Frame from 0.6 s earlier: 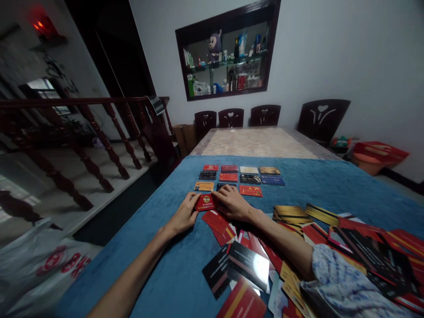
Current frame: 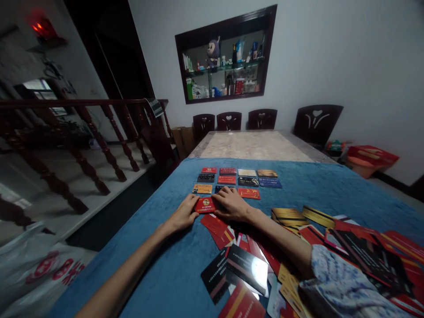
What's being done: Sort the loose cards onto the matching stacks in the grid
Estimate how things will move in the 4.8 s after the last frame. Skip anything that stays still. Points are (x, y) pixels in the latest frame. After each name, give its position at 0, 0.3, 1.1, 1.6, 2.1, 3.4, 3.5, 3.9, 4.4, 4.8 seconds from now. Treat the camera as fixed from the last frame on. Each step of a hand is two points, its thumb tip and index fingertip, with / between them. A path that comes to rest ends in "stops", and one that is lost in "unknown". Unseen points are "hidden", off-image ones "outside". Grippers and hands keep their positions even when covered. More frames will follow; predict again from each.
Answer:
red card with gold emblem: (205, 205) (206, 204) (208, 174) (207, 167) (208, 167) (209, 169) stops
left hand: (197, 213)/(204, 202) (198, 212)/(205, 202) (198, 183)/(205, 177) (200, 172)/(203, 169) (203, 171)/(204, 170) (205, 173)/(206, 173) (205, 172)/(207, 171) (202, 169)/(204, 165) (204, 174)/(207, 174) (213, 185)/(216, 184)
right hand: (214, 213)/(212, 198) (216, 212)/(213, 198) (216, 184)/(216, 176) (214, 172)/(215, 168) (213, 172)/(215, 169) (215, 174)/(216, 171) (215, 173)/(216, 170) (220, 169)/(216, 167) (225, 175)/(225, 178) (238, 188)/(237, 190)

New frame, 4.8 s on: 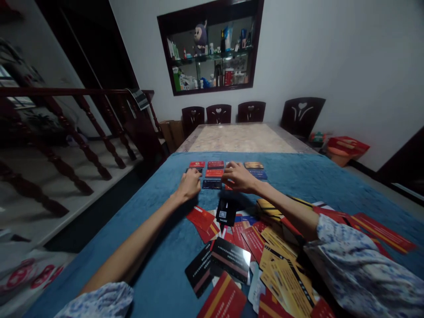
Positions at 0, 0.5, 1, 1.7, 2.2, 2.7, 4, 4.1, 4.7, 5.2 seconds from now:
dark navy card: (226, 211) (226, 211) (230, 212) (227, 209) (227, 208) (226, 210) (218, 197) (218, 196) (217, 191) (214, 183)
left hand: (199, 180)/(203, 179) (219, 204)/(222, 203) (228, 220)/(227, 214) (226, 217)/(224, 211) (224, 215)/(222, 216) (218, 207)/(222, 212) (206, 205)/(215, 195) (206, 205)/(215, 195) (205, 200)/(213, 187) (203, 192)/(210, 179)
right hand: (224, 182)/(224, 184) (234, 200)/(223, 199) (239, 210)/(221, 204) (239, 211)/(227, 206) (237, 210)/(226, 205) (230, 199)/(225, 203) (232, 198)/(221, 189) (232, 198)/(221, 189) (229, 197)/(220, 183) (223, 190)/(220, 177)

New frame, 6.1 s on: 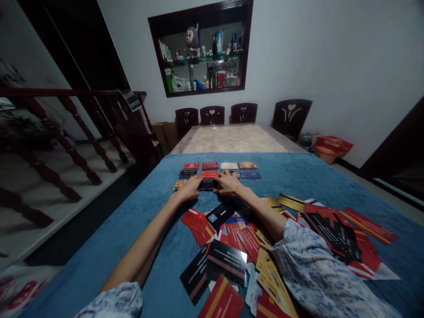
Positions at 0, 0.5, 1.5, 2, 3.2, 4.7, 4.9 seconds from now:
gold card: hidden hidden hidden hidden (264, 201) (259, 192) (260, 190)
left hand: (195, 190)/(204, 184) (197, 191)/(204, 186) (197, 190)/(204, 187) (198, 189)/(204, 189) (258, 204)/(257, 209) (246, 192)/(254, 195) (244, 190)/(256, 187)
right hand: (213, 192)/(214, 183) (213, 191)/(214, 184) (213, 191)/(213, 185) (220, 187)/(218, 184) (270, 201)/(266, 201) (272, 193)/(265, 191) (273, 191)/(266, 186)

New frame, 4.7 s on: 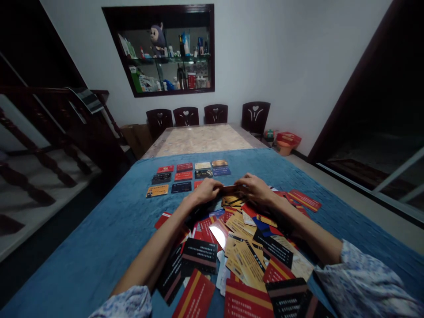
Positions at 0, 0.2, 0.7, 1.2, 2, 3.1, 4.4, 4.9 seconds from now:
gold card: (229, 188) (230, 186) (229, 185) (229, 185) (229, 185) (222, 158) stops
left hand: (217, 190)/(225, 192) (216, 188)/(226, 184) (217, 191)/(227, 183) (219, 192)/(227, 181) (221, 194)/(225, 186) (214, 167)/(216, 165) stops
right hand: (240, 187)/(234, 186) (240, 186)/(235, 182) (241, 189)/(233, 181) (241, 190)/(232, 178) (237, 192)/(232, 181) (229, 165)/(227, 162) (226, 165)/(223, 164) (225, 166)/(223, 166)

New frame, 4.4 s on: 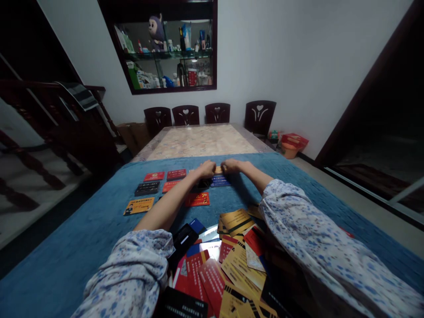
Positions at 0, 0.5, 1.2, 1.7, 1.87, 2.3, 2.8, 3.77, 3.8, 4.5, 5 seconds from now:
black card with pale lettering: hidden hidden hidden hidden hidden (295, 239) (295, 239) (284, 243) (283, 243) (276, 241) (271, 234)
left hand: (211, 174)/(215, 171) (211, 175)/(215, 172) (211, 175)/(215, 170) (216, 182)/(223, 176) (220, 187)/(229, 181) (236, 205)/(247, 198) (268, 241)/(288, 225) (275, 247)/(276, 240) (274, 247)/(275, 240) unknown
right hand: (226, 173)/(222, 171) (224, 174)/(223, 174) (228, 171)/(224, 166) (241, 172)/(231, 170) (248, 175)/(238, 174) (266, 190)/(256, 190) (288, 215)/(279, 213) (288, 254)/(279, 238) (288, 256)/(278, 238) (289, 256)/(280, 247) (295, 235)/(284, 235)

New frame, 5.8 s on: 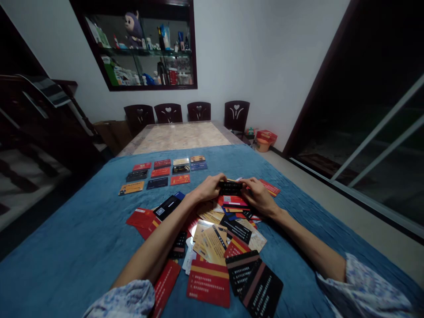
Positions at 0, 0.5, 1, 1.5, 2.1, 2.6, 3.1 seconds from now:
black card with pale lettering: (231, 187) (230, 185) (229, 185) (229, 187) (226, 186) (214, 185) (196, 185)
left hand: (217, 189)/(226, 184) (216, 187)/(226, 181) (216, 190)/(225, 181) (217, 193)/(222, 185) (216, 192)/(218, 187) (202, 193)/(205, 187) (186, 194)/(190, 186)
right hand: (243, 190)/(236, 183) (240, 192)/(233, 180) (236, 192)/(232, 178) (235, 193)/(232, 181) (232, 192)/(229, 182) (221, 191)/(218, 182) (204, 191)/(202, 182)

